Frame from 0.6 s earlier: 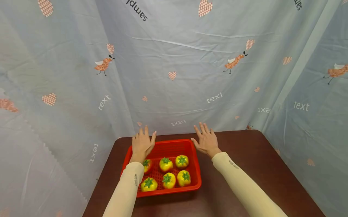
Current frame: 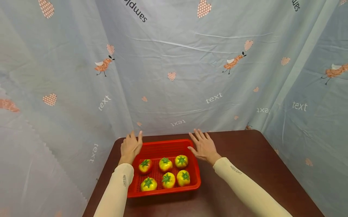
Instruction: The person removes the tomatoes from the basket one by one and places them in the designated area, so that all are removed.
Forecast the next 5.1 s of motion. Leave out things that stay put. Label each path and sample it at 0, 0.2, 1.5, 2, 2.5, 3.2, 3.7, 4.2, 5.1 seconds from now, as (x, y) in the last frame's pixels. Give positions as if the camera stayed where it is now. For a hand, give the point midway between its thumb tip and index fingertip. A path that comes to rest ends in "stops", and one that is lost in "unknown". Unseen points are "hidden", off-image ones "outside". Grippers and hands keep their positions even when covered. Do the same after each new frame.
left hand: (130, 131) (127, 132) (115, 147) (118, 152) (121, 155) (123, 152) stops
right hand: (182, 140) (179, 143) (170, 174) (172, 176) (173, 176) (174, 176) (174, 177) (174, 177) (172, 172)

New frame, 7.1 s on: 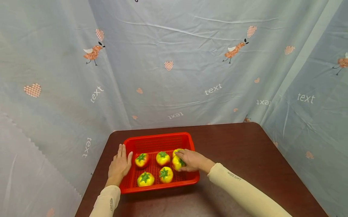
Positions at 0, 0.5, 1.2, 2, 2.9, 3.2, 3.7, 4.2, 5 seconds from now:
yellow tomato with green top: (179, 163) (182, 156) (189, 141) (202, 133) (208, 142) (207, 145) (206, 148) stops
right hand: (170, 160) (171, 154) (179, 138) (192, 130) (198, 139) (197, 142) (197, 144) (197, 146) (198, 147)

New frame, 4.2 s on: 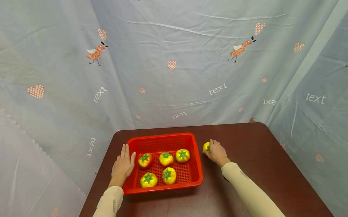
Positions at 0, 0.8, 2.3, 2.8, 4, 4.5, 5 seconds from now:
yellow tomato with green top: (209, 149) (209, 150) hidden (214, 162) stops
right hand: (200, 145) (200, 147) (190, 136) (182, 137) (167, 150) (166, 172) (164, 180)

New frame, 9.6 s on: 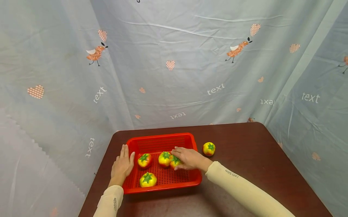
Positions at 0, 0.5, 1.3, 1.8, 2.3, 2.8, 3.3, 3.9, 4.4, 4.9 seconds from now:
yellow tomato with green top: (176, 161) (178, 155) (187, 146) (190, 143) (193, 141) (198, 138) (204, 136) (212, 137) (218, 136) (222, 139)
right hand: (166, 159) (168, 154) (176, 145) (180, 141) (183, 139) (188, 137) (195, 135) (202, 135) (208, 134) (213, 136)

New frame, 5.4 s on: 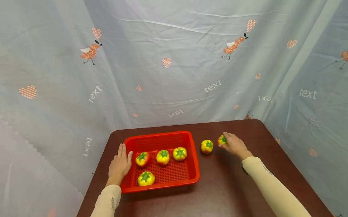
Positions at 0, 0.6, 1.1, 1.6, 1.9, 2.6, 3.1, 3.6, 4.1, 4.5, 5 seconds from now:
right hand: (214, 139) (214, 142) (214, 144) (214, 144) (213, 143) (215, 143) (215, 141) (207, 134) (197, 132) (189, 133) (180, 137)

